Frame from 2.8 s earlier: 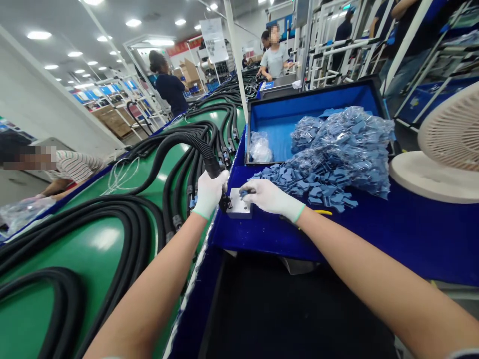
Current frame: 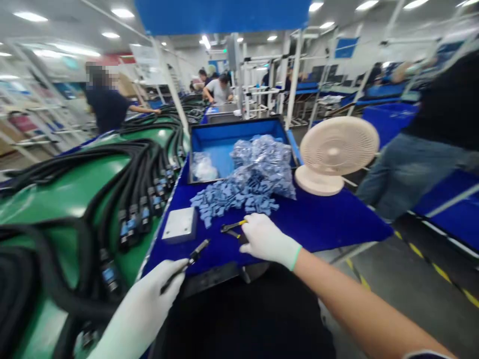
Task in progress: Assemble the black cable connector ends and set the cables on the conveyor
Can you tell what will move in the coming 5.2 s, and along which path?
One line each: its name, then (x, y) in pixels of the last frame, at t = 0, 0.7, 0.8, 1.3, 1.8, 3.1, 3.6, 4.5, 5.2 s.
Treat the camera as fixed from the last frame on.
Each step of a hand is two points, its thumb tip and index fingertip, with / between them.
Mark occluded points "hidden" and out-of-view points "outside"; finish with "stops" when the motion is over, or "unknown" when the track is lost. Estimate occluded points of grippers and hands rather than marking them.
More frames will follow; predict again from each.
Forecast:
yellow-handled cutting pliers: (234, 229) (184, 249) (184, 249) (188, 249) (187, 244) (213, 232) (237, 232) stops
black corrugated cable with connector: (64, 294) (16, 311) (16, 309) (18, 303) (29, 288) (47, 275) (53, 283) (98, 245) (59, 154)
left hand: (184, 275)/(188, 263) (160, 251)/(164, 241) (161, 250)/(165, 241) (170, 251)/(175, 242) (179, 221)/(189, 212) (182, 223)/(184, 209) (195, 255)/(206, 248) (199, 258)/(205, 259) (145, 194)/(137, 185)
right hand: (236, 250)/(244, 235) (210, 265)/(183, 252) (209, 264)/(180, 250) (209, 261)/(188, 253) (203, 253)/(195, 254) (227, 244)/(219, 239) (206, 270)/(206, 236) (214, 263)/(219, 240) (267, 215)/(266, 210)

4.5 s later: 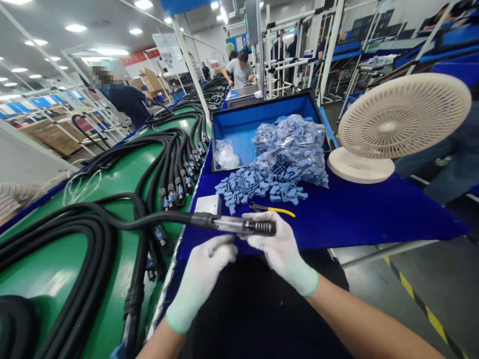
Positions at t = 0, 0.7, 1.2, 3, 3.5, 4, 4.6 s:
yellow-handled cutting pliers: (272, 210) (272, 210) (272, 210) (272, 210) (272, 210) (272, 207) (223, 238)
black corrugated cable with connector: (150, 219) (112, 140) (132, 146) hidden hidden hidden hidden
black corrugated cable with connector: hidden hidden hidden (65, 260) (104, 262) (138, 263) (111, 266)
small blue plastic clip: hidden (299, 197) (230, 203) hidden hidden hidden hidden
left hand: (233, 239)/(238, 240) (181, 176)/(175, 168) (190, 183)/(184, 177) (122, 276)/(121, 267) unknown
right hand: (247, 245)/(252, 223) (299, 201)/(298, 196) (231, 206)/(229, 205) (155, 317)/(147, 301) (248, 255)/(258, 248) (267, 217)/(266, 216) (249, 248)/(210, 237)

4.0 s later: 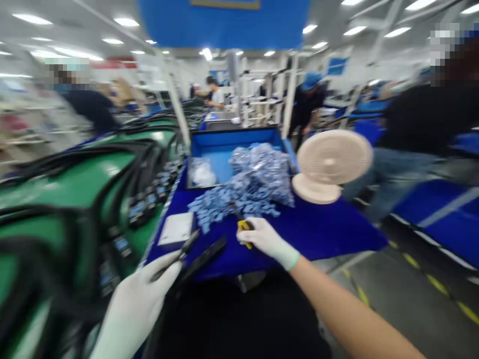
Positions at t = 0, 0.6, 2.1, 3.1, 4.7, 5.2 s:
yellow-handled cutting pliers: (243, 227) (194, 261) (214, 248) (242, 240) stops
black corrugated cable with connector: (79, 304) (38, 313) (60, 285) (81, 279) (109, 270) (58, 147)
left hand: (185, 270)/(191, 260) (172, 257)/(177, 246) (187, 226)/(194, 216) (200, 231)/(205, 226) (169, 258)/(180, 252) (155, 200)/(152, 197)
right hand: (239, 237)/(238, 236) (219, 271)/(177, 263) (214, 255)/(212, 258) unknown

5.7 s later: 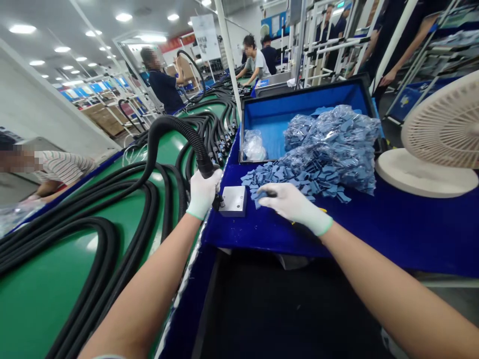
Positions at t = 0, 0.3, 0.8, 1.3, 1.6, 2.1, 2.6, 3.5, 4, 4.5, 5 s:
yellow-handled cutting pliers: (305, 228) (305, 228) (305, 228) (305, 228) (305, 228) (305, 228) (300, 211) (267, 226) (266, 221) (298, 212) (322, 222)
black corrugated cable with connector: (178, 124) (182, 123) (147, 165) (157, 225) (157, 225) hidden hidden hidden hidden hidden hidden
black corrugated cable with connector: hidden hidden hidden (103, 272) (60, 260) (181, 236) (174, 234) (161, 230) (175, 223) (176, 221) (181, 228)
small blue plastic clip: (260, 196) (223, 188) (159, 238) (148, 351) hidden hidden hidden hidden hidden hidden hidden
left hand: (222, 171)/(218, 169) (223, 172)/(221, 168) (158, 195)/(166, 193) (108, 346)/(98, 329) (86, 303)/(112, 274) (241, 279)/(258, 271) unknown
right hand: (262, 201)/(258, 196) (224, 195)/(229, 197) (220, 201)/(223, 200) (223, 203)/(224, 201) (194, 304)/(180, 264) (285, 308)/(280, 289) (297, 225)/(299, 223) (283, 238)/(275, 239) (271, 230)/(273, 226) (301, 231)/(291, 214) (280, 247)/(275, 228)

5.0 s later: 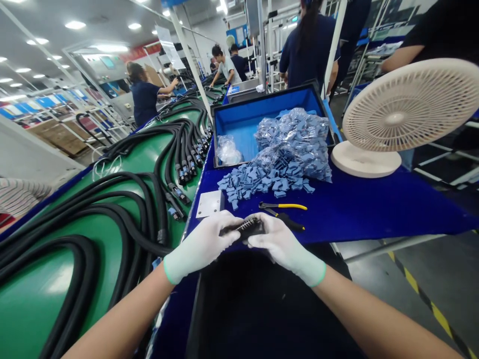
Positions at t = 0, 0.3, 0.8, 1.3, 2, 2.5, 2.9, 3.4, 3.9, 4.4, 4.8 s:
yellow-handled cutting pliers: (282, 213) (282, 213) (282, 213) (282, 213) (282, 213) (282, 213) (282, 213) (282, 213) (282, 213) (282, 213) (273, 203)
black corrugated cable with connector: (142, 239) (143, 240) (143, 232) (139, 169) (137, 151) (133, 151) (44, 213) (66, 291) (66, 291) hidden hidden
black corrugated cable with connector: hidden hidden hidden hidden hidden hidden hidden (64, 328) outside (127, 256) (135, 253)
small blue plastic clip: hidden hidden hidden (282, 179) (244, 190) (186, 199) (108, 261) outside outside hidden hidden
left hand: (238, 232)/(247, 228) (241, 232)/(253, 229) (238, 237)/(238, 233) (186, 191)/(185, 192) (192, 180)/(190, 177) (193, 181)/(192, 177) (113, 223)/(118, 216) outside outside (179, 283)/(179, 268) unknown
right hand: (250, 243)/(246, 226) (250, 247)/(243, 208) (251, 240)/(249, 215) (293, 186)/(283, 181) (245, 193)/(242, 188) (192, 207)/(202, 205) (195, 208)/(199, 206) (202, 209)/(205, 206) (176, 258)/(173, 247) (225, 308)/(210, 292) (276, 223)/(282, 216)

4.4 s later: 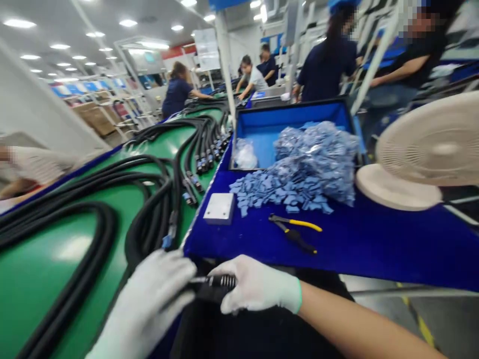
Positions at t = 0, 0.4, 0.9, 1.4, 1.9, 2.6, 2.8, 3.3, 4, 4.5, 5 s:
yellow-handled cutting pliers: (295, 231) (287, 220) (245, 231) (243, 231) (245, 227) (265, 219) (293, 226) stops
black corrugated cable with connector: (135, 244) (143, 243) (153, 242) (156, 239) (159, 231) (169, 211) (177, 214) (180, 230) (274, 240) (190, 199) (142, 147)
right hand: (220, 324)/(207, 301) (285, 240)/(293, 233) (270, 249)/(248, 232) (262, 248)/(243, 234) (256, 245)/(253, 238) (277, 243)/(272, 229) (272, 254)/(270, 224) (270, 262)/(267, 232) (271, 268)/(275, 236) (273, 261)/(277, 236) (293, 213)/(290, 210)

